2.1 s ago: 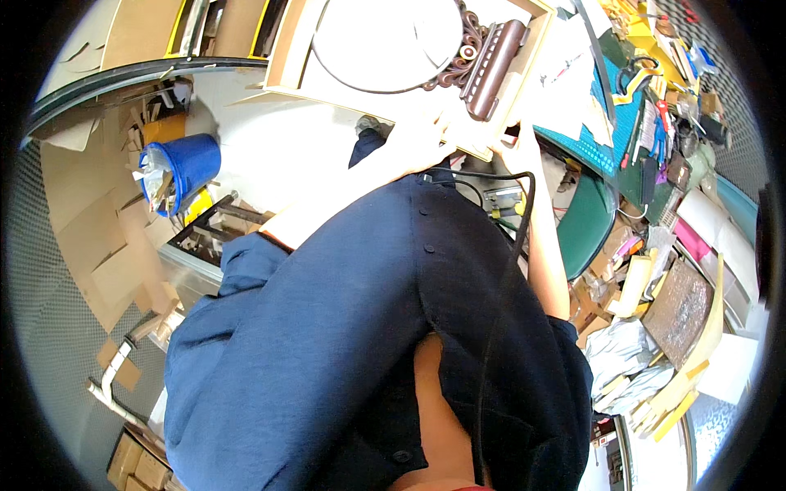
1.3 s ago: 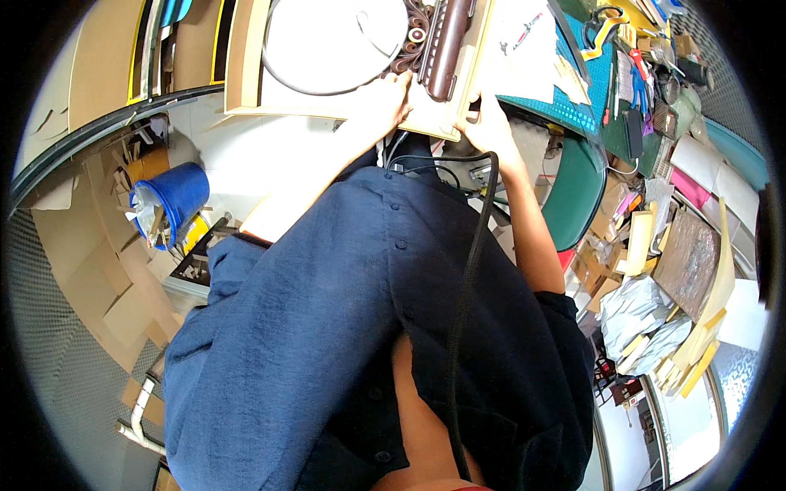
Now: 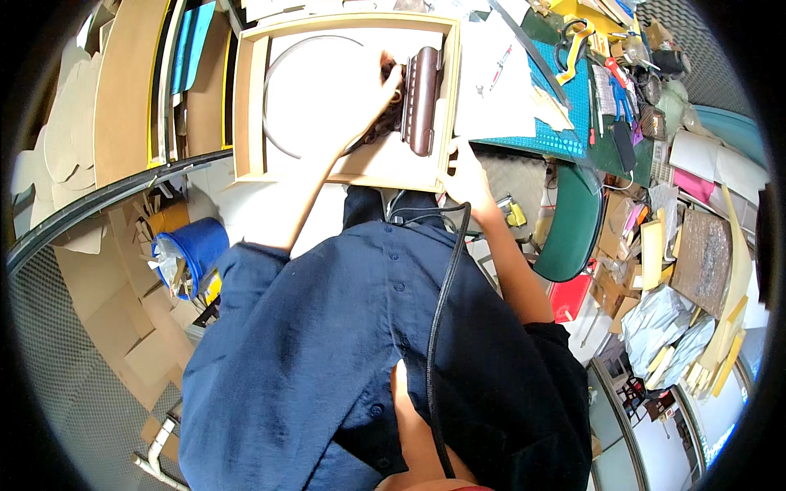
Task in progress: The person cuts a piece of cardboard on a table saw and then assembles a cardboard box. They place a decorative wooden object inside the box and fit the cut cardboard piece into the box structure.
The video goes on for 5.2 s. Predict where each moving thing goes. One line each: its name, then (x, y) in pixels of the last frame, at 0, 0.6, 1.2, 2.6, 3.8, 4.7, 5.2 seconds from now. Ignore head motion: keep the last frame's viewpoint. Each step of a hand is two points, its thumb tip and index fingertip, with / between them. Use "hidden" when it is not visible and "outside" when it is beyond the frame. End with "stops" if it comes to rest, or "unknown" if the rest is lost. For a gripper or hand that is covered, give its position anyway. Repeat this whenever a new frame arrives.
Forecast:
round ornament on carved wooden stand: (350, 98) (347, 100) (336, 106) (345, 100) stops
left hand: (397, 73)/(388, 66) (438, 47)/(409, 49) (429, 44)/(411, 46) (432, 74)/(418, 49) (446, 74)/(430, 47) (447, 75)/(432, 48) (445, 99)/(444, 82)

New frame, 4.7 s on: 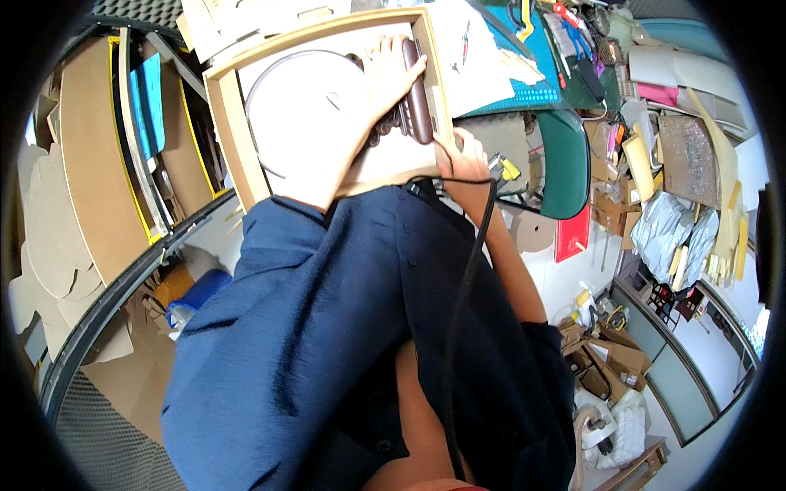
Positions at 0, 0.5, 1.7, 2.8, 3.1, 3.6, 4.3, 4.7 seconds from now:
left hand: (425, 60)/(402, 37) (433, 84)/(427, 68) (433, 104)/(425, 83) (245, 165)/(237, 148) (261, 158)/(245, 145) (264, 158)/(249, 146) (331, 128)/(325, 110) (434, 106)/(425, 89)
right hand: (448, 161)/(442, 133) (436, 155)/(446, 130) (445, 154)/(452, 127) (443, 158)/(442, 115) (445, 160)/(449, 109) (450, 154)/(445, 107) (452, 161)/(448, 125) (443, 162)/(451, 126)

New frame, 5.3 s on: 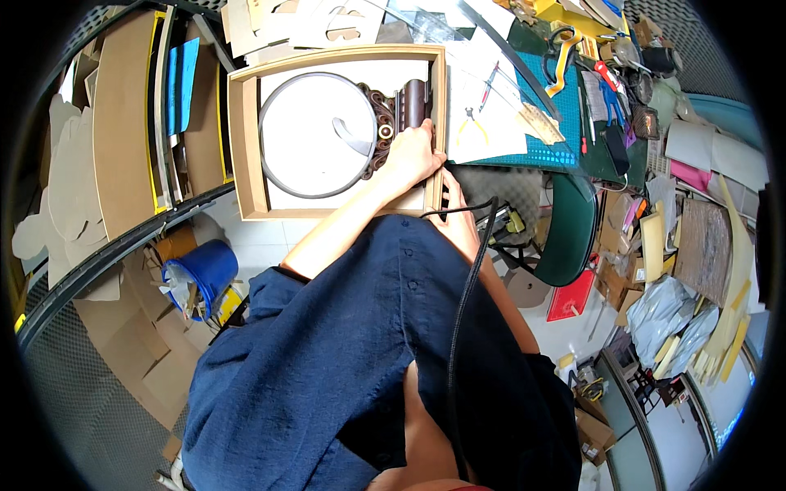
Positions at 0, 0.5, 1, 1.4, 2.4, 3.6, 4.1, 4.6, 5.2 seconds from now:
left hand: (438, 153)/(428, 131) (442, 79)/(428, 60) (435, 90)/(417, 69) (438, 99)/(418, 79) (439, 101)/(404, 69) (429, 97)/(409, 70) (425, 103)/(407, 73) (423, 113)/(377, 72) (422, 112)/(383, 72)
right hand: (432, 208)/(447, 170) (430, 172)/(448, 134) (438, 130)/(441, 101) (433, 132)/(453, 99) (435, 134)/(449, 101) (439, 130)/(451, 100) (435, 135)/(449, 100) (434, 140)/(449, 112) (436, 142)/(451, 111)

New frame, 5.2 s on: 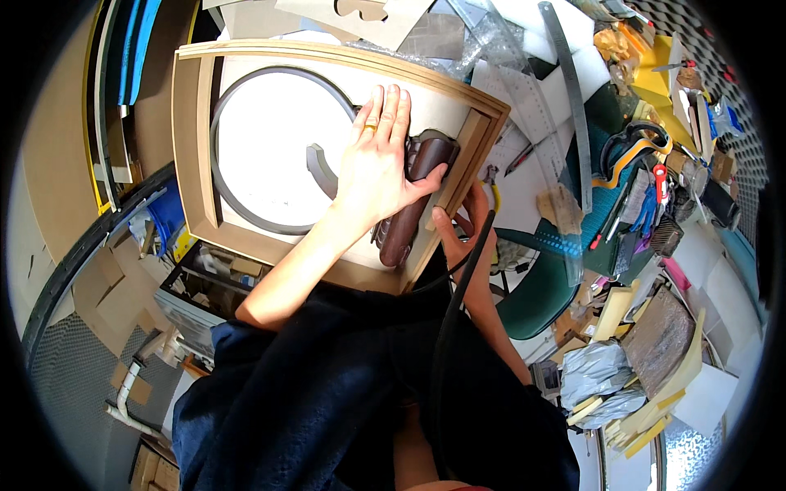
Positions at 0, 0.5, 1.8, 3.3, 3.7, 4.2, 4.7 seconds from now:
shallow cardboard box: (329, 162) (316, 157) (316, 143) (296, 142) (301, 159) (314, 161) (318, 160)
round ornament on carved wooden stand: (324, 164) (315, 163) (331, 158) (299, 153) (316, 159) stops
left hand: (435, 166)/(402, 91) (445, 165)/(408, 97) (208, 203)/(206, 181) (232, 176)/(217, 144) (241, 175)/(222, 141) (427, 211)/(421, 147) (420, 219)/(407, 148)
right hand: (438, 212)/(473, 173) (452, 204)/(480, 175) (511, 202)/(541, 188) (387, 143)/(397, 95) (452, 238)/(497, 223) (449, 205)/(460, 196) (443, 171)/(462, 173)

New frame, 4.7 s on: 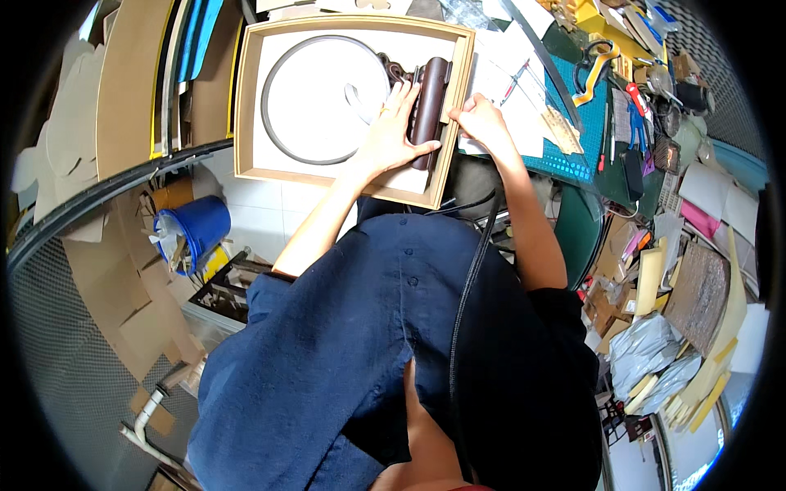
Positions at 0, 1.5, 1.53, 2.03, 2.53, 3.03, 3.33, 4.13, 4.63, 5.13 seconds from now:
shallow cardboard box: (351, 108) (358, 132) (358, 133) (359, 133) (357, 134) (350, 109) (348, 102) (360, 102) (367, 99) (365, 94)
round ornament on carved wooden stand: (351, 103) (351, 118) (352, 120) (353, 121) (351, 121) (350, 107) (348, 102) (351, 102) (357, 102) (357, 98)
left hand: (437, 143)/(417, 86) (435, 142)/(407, 88) (435, 143)/(407, 89) (436, 146)/(407, 91) (435, 147)/(404, 92) (430, 140)/(399, 85) (425, 133)/(400, 82) (404, 133)/(387, 85) (400, 144)/(384, 92) (403, 145)/(387, 92)
right hand: (450, 111)/(466, 115) (457, 106)/(466, 113) (457, 106)/(466, 113) (459, 109)/(469, 115) (459, 107)/(467, 112) (440, 111)/(452, 117) (435, 105)/(455, 110) (624, 166)/(624, 165) (661, 158)/(661, 161) (663, 158)/(667, 159)

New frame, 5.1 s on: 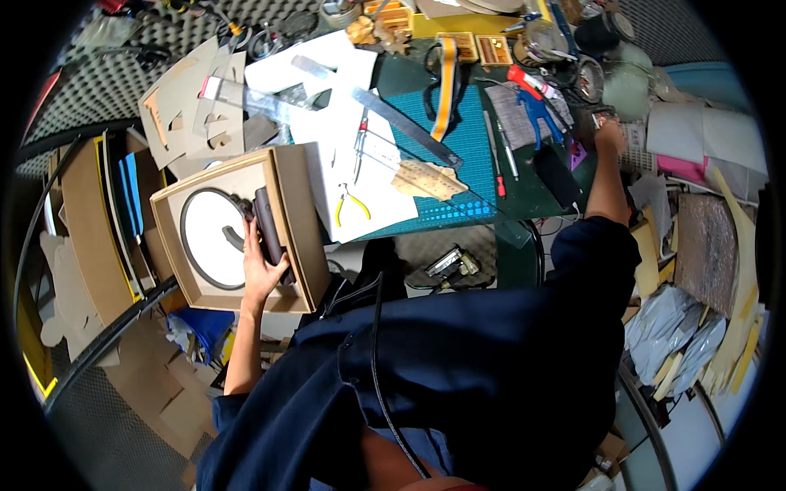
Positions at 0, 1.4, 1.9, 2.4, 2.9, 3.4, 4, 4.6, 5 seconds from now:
round ornament on carved wooden stand: (232, 237) (241, 233) (248, 226) (248, 227) (242, 229) (245, 227) (241, 236) (241, 234) (233, 242)
left hand: (285, 257)/(254, 219) (310, 236)/(267, 205) (314, 235)/(270, 198) (313, 235)/(270, 197) (307, 210)/(267, 184) (311, 208)/(273, 183) (306, 219)/(270, 197) (306, 222)/(270, 200) (298, 224)/(273, 202)
right hand: (604, 123)/(611, 121) (465, 303)/(470, 307) (432, 302)/(438, 304) (424, 321)/(431, 322) (428, 307)/(428, 311) (446, 286)/(449, 288) (475, 286)/(482, 288) (464, 291)/(472, 290) (448, 293)/(457, 294)

